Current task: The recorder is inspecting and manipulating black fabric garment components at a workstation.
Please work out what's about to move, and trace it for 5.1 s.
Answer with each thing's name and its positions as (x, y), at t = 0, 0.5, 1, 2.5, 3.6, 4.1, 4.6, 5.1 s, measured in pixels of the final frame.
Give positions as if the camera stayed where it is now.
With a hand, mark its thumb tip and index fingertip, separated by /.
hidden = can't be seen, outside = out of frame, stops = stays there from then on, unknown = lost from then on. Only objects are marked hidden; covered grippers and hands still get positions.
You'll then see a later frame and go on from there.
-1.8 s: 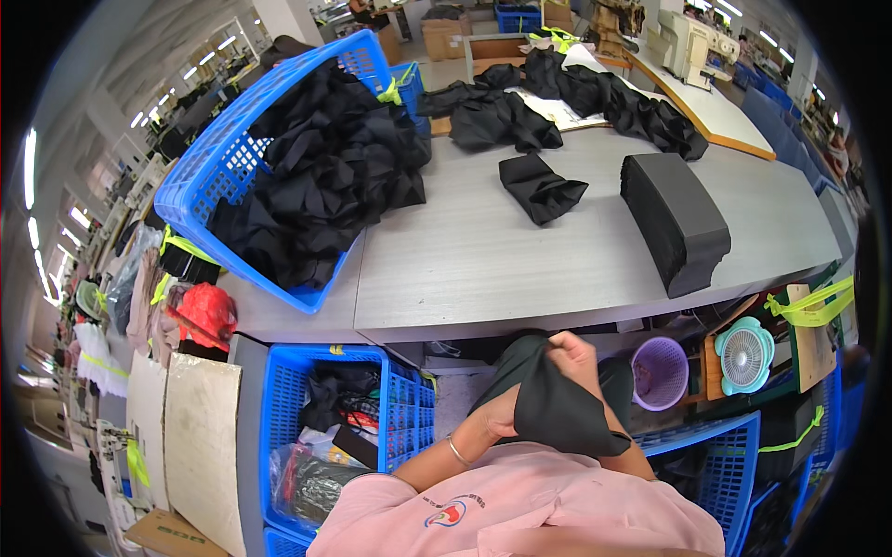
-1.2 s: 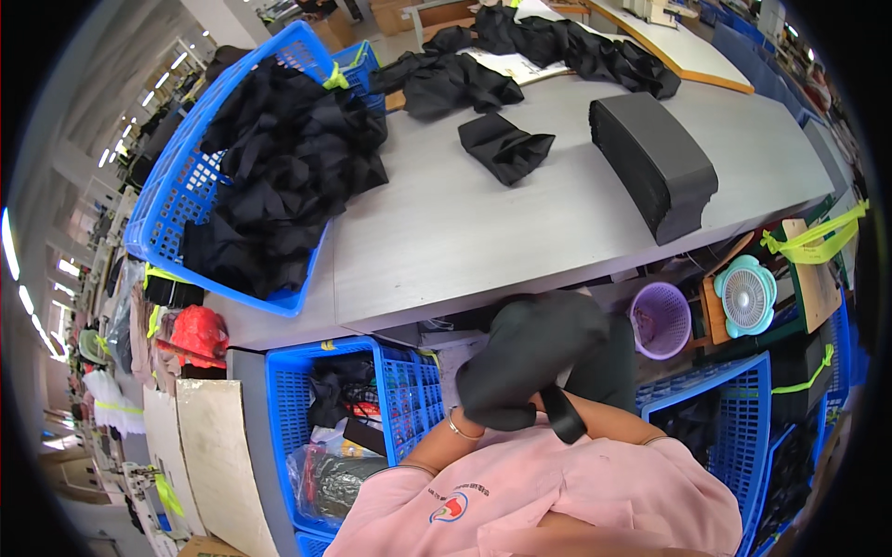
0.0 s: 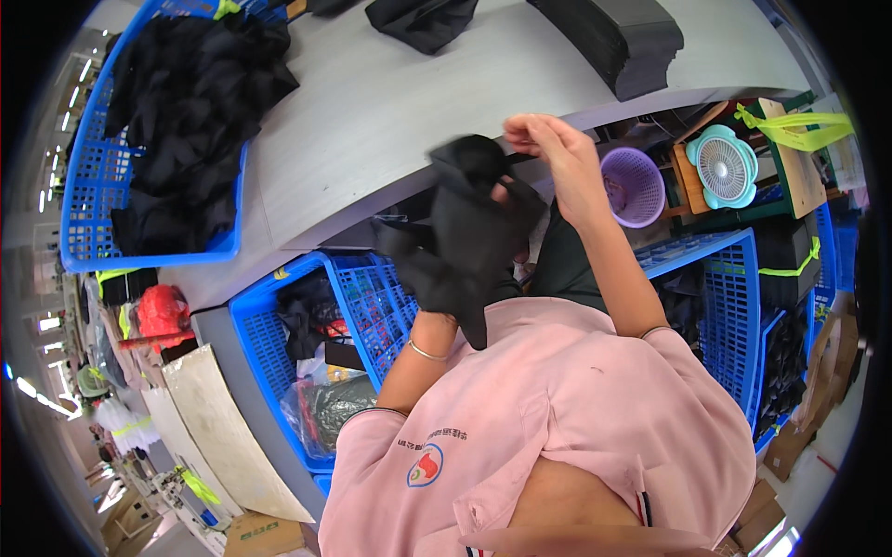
black fabric sleeve with loop: (467, 237) (445, 243) (419, 120) (428, 87) (414, 77) stops
dark gray stiffener sheet: (630, 11) (630, 11) (630, 11) (630, 11) (630, 11) (590, 10) (557, 192) (523, 184)
left hand: (456, 205)/(468, 185) (439, 206)/(451, 186) (430, 180)/(434, 167) (417, 124)/(404, 121) (417, 96)/(408, 84) (471, 134)/(470, 114) (533, 183)/(577, 189) (542, 186)/(550, 184)
right hand: (520, 124)/(503, 127) (493, 222)/(483, 209) (477, 60)/(471, 54) (477, 113)/(490, 95) (563, 50)/(573, 19) (585, 55)/(597, 61) (563, 245)/(565, 247) (556, 230)/(565, 197)

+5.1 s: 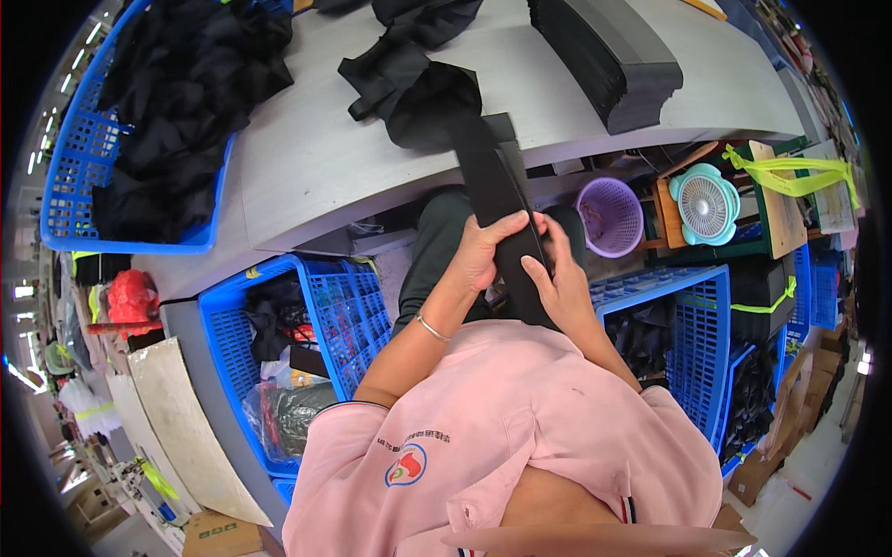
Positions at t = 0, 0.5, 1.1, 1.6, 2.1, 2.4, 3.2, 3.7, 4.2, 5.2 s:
black fabric sleeve with loop: (411, 92) (407, 77) (483, 132) (516, 141) (514, 154) (521, 145) (492, 116) (473, 135) (442, 197) (492, 243)
dark gray stiffener sheet: (503, 209) (476, 169) (500, 236) (520, 237) (512, 246) hidden hidden hidden hidden hidden
left hand: (523, 213)/(530, 210) (398, 134)/(407, 106) (466, 235)/(475, 192) (486, 225)/(495, 178) (500, 240)/(501, 194) (495, 251)/(479, 189) (479, 214)/(490, 211) (436, 212)/(414, 196) (431, 215)/(433, 202) (459, 236)/(454, 219)
right hand: (532, 258)/(544, 225) (499, 198)/(501, 162) (493, 177)/(493, 161) (533, 172)/(520, 158) (537, 180)/(518, 165) (538, 177)/(526, 160) (463, 190)/(460, 161) (451, 209)/(456, 194) (457, 284)/(454, 273) (537, 223)/(538, 229)

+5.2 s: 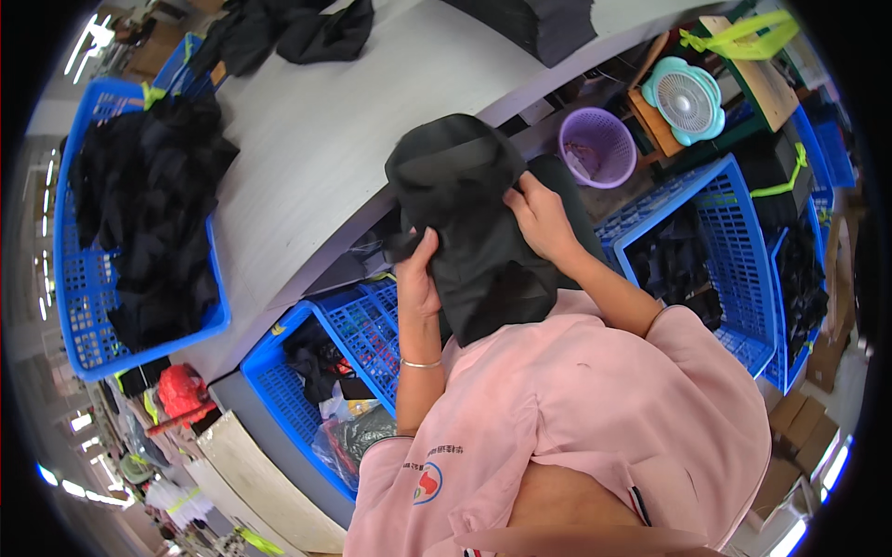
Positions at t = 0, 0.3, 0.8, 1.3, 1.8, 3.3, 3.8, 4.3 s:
black fabric sleeve with loop: (471, 226) (471, 243) (628, 240) (689, 312) hidden hidden hidden hidden
black fabric sleeve with loop: (326, 35) (326, 35) (326, 35) (326, 35) (326, 35) (484, 177) (387, 207) (475, 202)
left hand: (438, 230)/(430, 215) (435, 220)/(457, 211) (478, 238)/(479, 228) (488, 248)/(490, 239) (500, 250)/(507, 236) (544, 263)/(548, 254) (308, 168)/(318, 163) (455, 188)/(452, 186)
right hand: (509, 188)/(514, 192) (499, 211)/(506, 203) (659, 240)/(659, 250) (717, 328)/(722, 332) (424, 91)/(414, 71) (414, 126)/(411, 121) (439, 260)/(442, 259) (466, 186)/(474, 132)

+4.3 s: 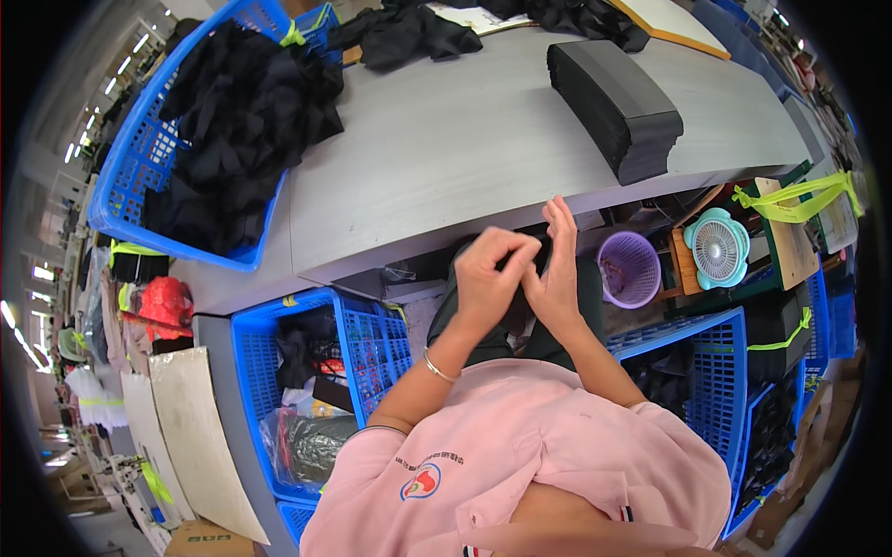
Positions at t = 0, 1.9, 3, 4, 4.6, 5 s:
black fabric sleeve with loop: (531, 265) (472, 291) (470, 275) (481, 168) (503, 170) (502, 168)
left hand: (526, 244)/(524, 242) (474, 288)/(474, 258) (490, 287)/(485, 250) (428, 225)/(432, 216) (447, 168)/(477, 167) (477, 188)/(477, 167)
right hand: (530, 248)/(554, 210) (506, 251)/(512, 248) (526, 226)/(515, 202) (553, 155)/(554, 147) (550, 188)/(531, 182) (525, 205)/(521, 191)

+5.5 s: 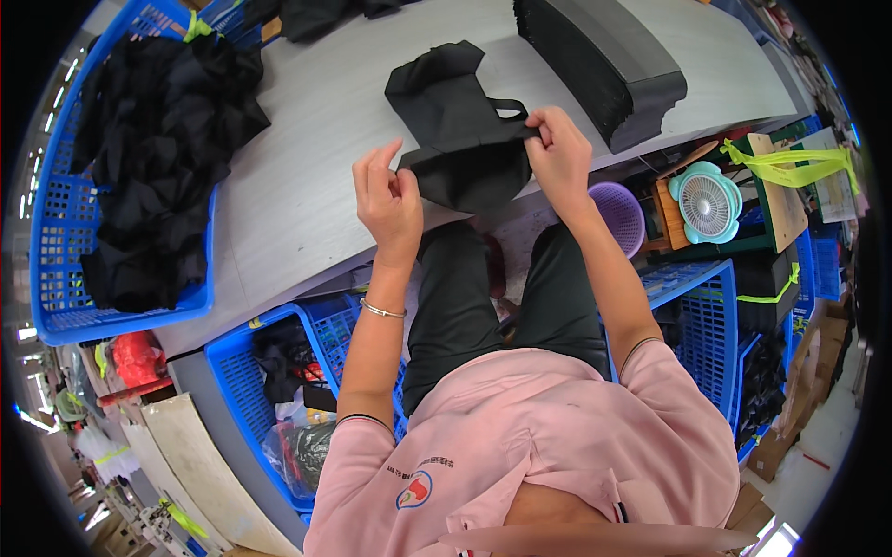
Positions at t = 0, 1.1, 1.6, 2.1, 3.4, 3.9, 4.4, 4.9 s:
black fabric sleeve with loop: (460, 128) (462, 124) (462, 124) (462, 124) (509, 170) (513, 198) (504, 189) (469, 165)
dark gray stiffener sheet: (620, 38) (603, 22) (543, 131) (517, 254) (506, 275) (527, 266) (507, 264) hidden
left hand: (401, 171)/(401, 144) (468, 198)/(451, 175) (505, 210)/(550, 195) (532, 255)/(538, 227) (494, 276)/(475, 221) (500, 265)/(499, 223) (493, 277)/(477, 232) (443, 247)/(446, 226)
right hand: (535, 140)/(533, 124) (600, 50)/(605, 48) (568, 209)/(572, 204) (565, 303)/(561, 295) (525, 181)/(507, 171) (537, 196)/(510, 183) (522, 193)/(500, 184) (480, 222)/(472, 201)

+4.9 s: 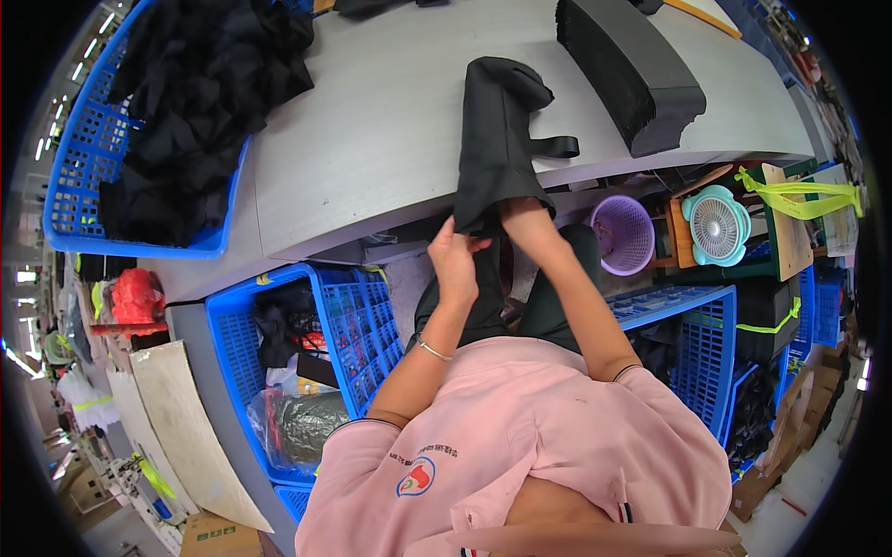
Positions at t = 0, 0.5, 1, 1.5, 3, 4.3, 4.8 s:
black fabric sleeve with loop: (500, 143) (501, 137) (499, 156) (508, 244) (661, 338) hidden hidden
pile of black fabric pieces: (202, 111) (202, 111) (202, 111) (202, 111) (202, 111) (202, 98) (222, 109)
left hand: (464, 223)/(469, 204) (501, 234)/(509, 231) (468, 235)/(459, 226) (477, 234)/(480, 222) (579, 296)/(582, 265) (223, 102)/(168, 90) (271, 124)/(256, 101)
right hand: (501, 206)/(496, 186) (468, 207)/(472, 186) (477, 224)/(482, 214) (539, 294)/(539, 287) (652, 336)/(658, 329) (573, 284)/(573, 260) (555, 269)/(545, 245)

